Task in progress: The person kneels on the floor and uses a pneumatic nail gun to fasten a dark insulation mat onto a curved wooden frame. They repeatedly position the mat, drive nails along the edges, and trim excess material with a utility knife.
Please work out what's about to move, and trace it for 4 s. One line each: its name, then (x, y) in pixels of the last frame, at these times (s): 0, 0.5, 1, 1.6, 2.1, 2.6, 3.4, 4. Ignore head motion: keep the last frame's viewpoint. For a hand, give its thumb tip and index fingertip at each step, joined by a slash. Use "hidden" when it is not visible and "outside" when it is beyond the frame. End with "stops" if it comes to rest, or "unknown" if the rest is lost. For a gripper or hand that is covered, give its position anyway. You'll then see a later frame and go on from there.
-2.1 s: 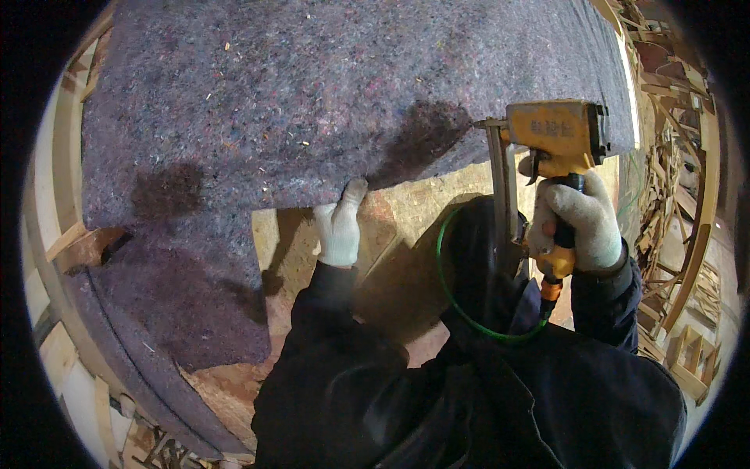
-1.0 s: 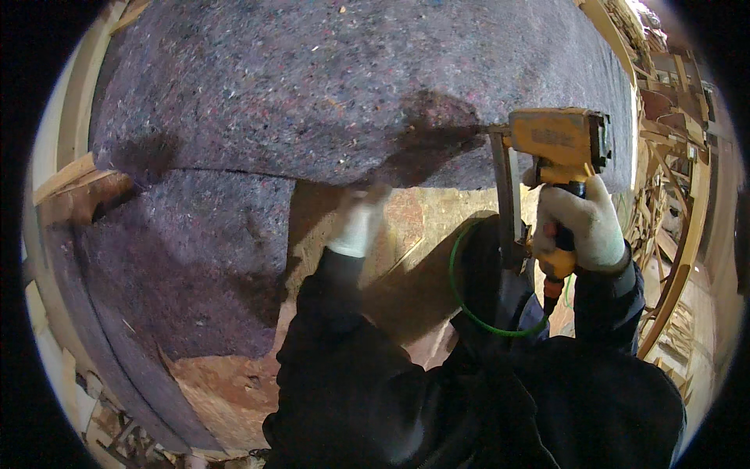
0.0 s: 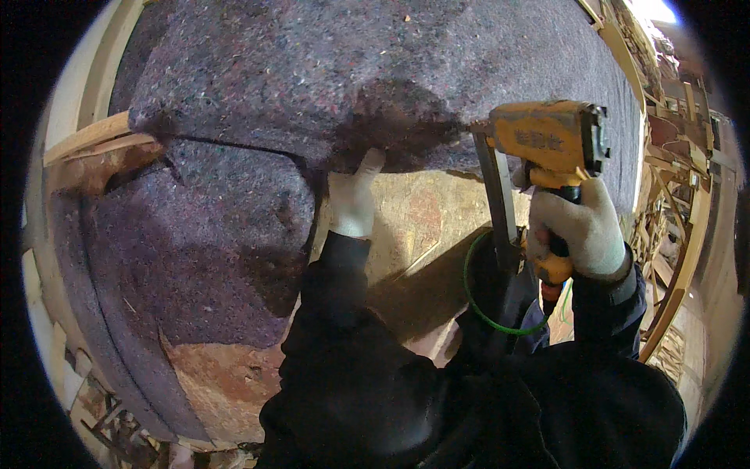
yellow pneumatic nail gun: (545, 155) (498, 131) (504, 134) (505, 132) (502, 128) (455, 113) (284, 49) (166, 79)
dark grey felt insulation mat: (387, 80) (379, 62) (315, 51) (353, 46) (361, 57) (353, 48) (292, 11) outside
left hand: (381, 148)/(362, 129) (381, 161)/(363, 147) (139, 199)/(149, 180) (202, 134)/(202, 124) (197, 141)/(194, 137) (202, 136)/(201, 136) (209, 128)/(207, 118) (211, 127)/(210, 120)
right hand: (530, 208)/(523, 206) (492, 195)/(484, 190) (498, 186)/(492, 170) (497, 180)/(489, 156) (498, 179)/(484, 148) (457, 190)/(441, 175) (308, 163)/(307, 141) (177, 146)/(201, 131)

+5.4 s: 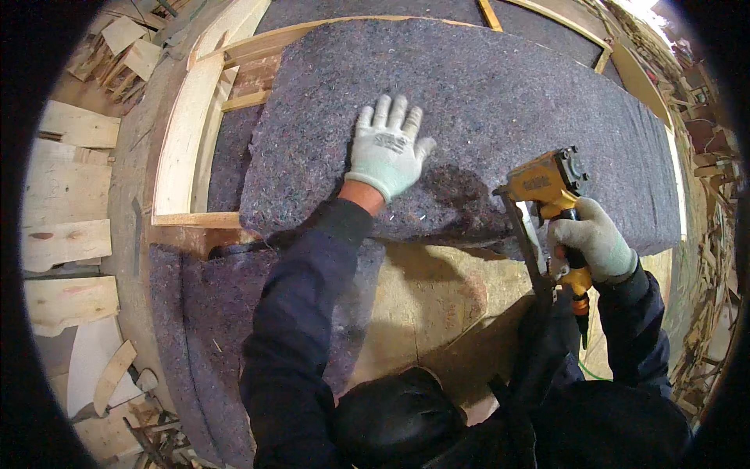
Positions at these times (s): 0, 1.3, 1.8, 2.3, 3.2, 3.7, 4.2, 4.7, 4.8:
yellow pneumatic nail gun: (546, 193) (431, 31) (377, 13) (529, 124) (591, 187) (580, 180) (581, 186) (593, 191) (593, 193)
dark grey felt insulation mat: (475, 135) (409, 139) (388, 133) (409, 121) (477, 134) (491, 130) (465, 143) (452, 132) (452, 133)
left hand: (426, 141)/(413, 107) (276, 92)/(272, 101) (275, 90)/(271, 101) (273, 77)/(267, 87) (255, 81)/(250, 78) (331, 134)/(329, 113) (277, 71)/(263, 78) (299, 37)/(297, 42) (300, 38)/(293, 40)
right hand: (553, 229)/(545, 218) (442, 44)/(464, 61) (375, 16)/(387, 26) (537, 144)/(548, 156) (596, 210)/(592, 210) (588, 199)/(584, 202) (590, 206)/(581, 201) (599, 207)/(591, 199) (598, 210)/(590, 200)

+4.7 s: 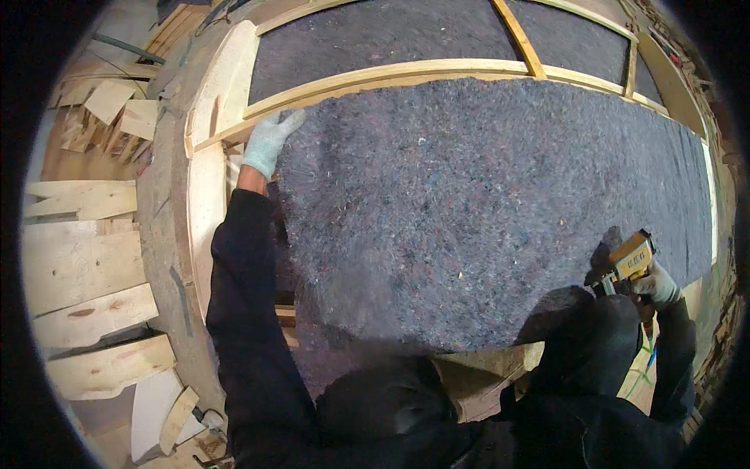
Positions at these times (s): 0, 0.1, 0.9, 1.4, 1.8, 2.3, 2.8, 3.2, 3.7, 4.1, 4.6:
yellow pneumatic nail gun: (630, 261) (630, 262) (635, 216) (494, 77) (424, 57) (390, 65) (347, 72) (494, 52) (511, 58) (501, 61) (552, 66)
dark grey felt insulation mat: (492, 205) (492, 208) (485, 209) (456, 205) (441, 205) (435, 204) (437, 203) (449, 209) (458, 211) (459, 208) (472, 211)
right hand: (633, 284)/(628, 265) (632, 285)/(627, 266) (643, 242)/(631, 220) (510, 110)/(520, 107) (438, 80)/(444, 75) (399, 85)/(411, 79) (375, 64)/(369, 69) (505, 78)/(512, 73) (519, 80)/(526, 79) (516, 68)/(511, 76) (560, 89)/(563, 88)

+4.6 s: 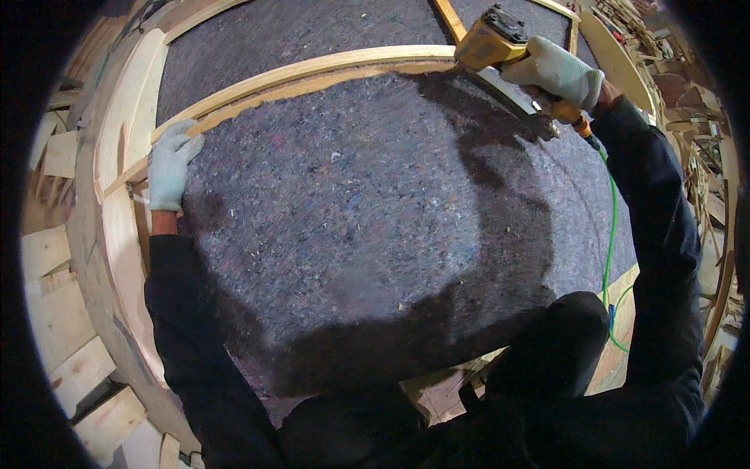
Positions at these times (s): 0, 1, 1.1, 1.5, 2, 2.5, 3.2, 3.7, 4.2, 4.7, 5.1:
yellow pneumatic nail gun: (496, 52) (523, 64) (503, 66) (454, 105) (436, 110) (283, 95) (277, 107) (326, 260) (371, 389) (451, 312) (616, 230)
dark grey felt insulation mat: (404, 217) (405, 215) (402, 213) (405, 205) (414, 203) (410, 200) (409, 204) (410, 227) (408, 202) (464, 181) (464, 181)
left hand: (198, 140)/(194, 145) (199, 139)/(195, 136) (200, 136)/(196, 133) (198, 128)/(191, 125) (341, 243)/(309, 197) (343, 254)/(311, 213) (310, 296)/(295, 264) (207, 273)/(204, 254) (201, 265)/(206, 251) (307, 232)/(290, 200) (530, 244)/(541, 203)
right hand: (505, 78)/(507, 76) (530, 84)/(543, 93) (511, 97)/(520, 97) (469, 147)/(474, 130) (451, 152)/(458, 137) (295, 127)/(315, 111) (293, 141)/(313, 129) (349, 301)/(361, 266) (389, 398)/(380, 376) (489, 343)/(476, 310) (615, 272)/(613, 258)

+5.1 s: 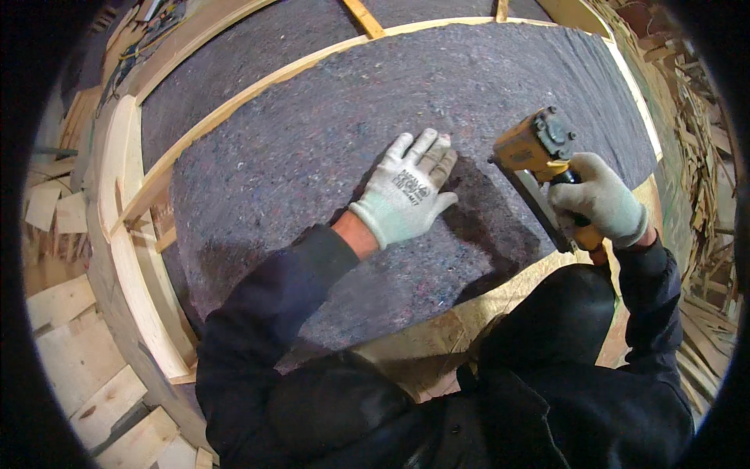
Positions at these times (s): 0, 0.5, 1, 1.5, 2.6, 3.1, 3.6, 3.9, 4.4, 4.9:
yellow pneumatic nail gun: (538, 152) (544, 135) (430, 38) (452, 49) (452, 51) (509, 174) (547, 212) (530, 200) (547, 220) (642, 206)
dark grey felt insulation mat: (410, 164) (410, 164) (412, 171) (415, 171) (413, 167) (411, 159) (423, 135) stops
left hand: (449, 198)/(450, 153) (418, 83)/(412, 59) (374, 39)/(371, 36) (376, 37)/(369, 33) (369, 39)/(367, 35) (367, 40)/(362, 35) (463, 237)/(469, 207) (487, 332)/(493, 304) (484, 281)/(494, 259) (566, 231)/(576, 203)
right hand: (552, 203)/(547, 188) (569, 169)/(569, 166) (441, 58)/(445, 53) (469, 84)/(467, 76) (467, 79)/(473, 86) (527, 221)/(532, 207) (556, 261)/(564, 248) (552, 269)/(558, 264) (574, 278)/(576, 269) (644, 226)/(643, 232)

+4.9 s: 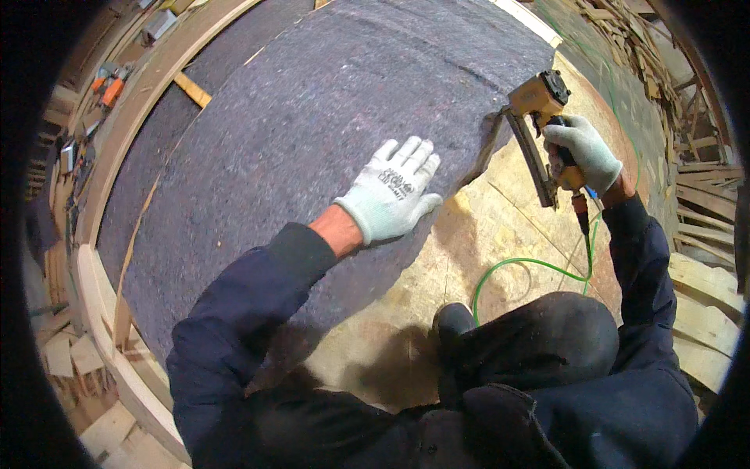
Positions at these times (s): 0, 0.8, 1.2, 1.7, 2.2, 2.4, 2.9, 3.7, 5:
yellow pneumatic nail gun: (541, 108) (521, 101) (488, 72) (429, 31) outside outside (562, 154) (519, 249) hidden
dark grey felt insulation mat: (328, 158) (328, 158) (328, 158) (328, 158) (357, 179) (356, 185) (321, 203) stops
left hand: (433, 198)/(433, 158) (473, 78)/(475, 67) (401, 49)/(403, 36) (256, 61)/(251, 63) (252, 63)/(246, 75) (252, 63)/(247, 73) (234, 76)/(234, 74) (176, 320)/(169, 313) (236, 409)/(221, 407)
right hand: (546, 130)/(550, 138) (537, 113)/(541, 119) (499, 84)/(508, 92) (437, 41)/(448, 47) (358, 2)/(368, 5) (345, 1)/(352, 3) (554, 157)/(562, 158) (576, 183)/(579, 179) (582, 130)/(580, 132)

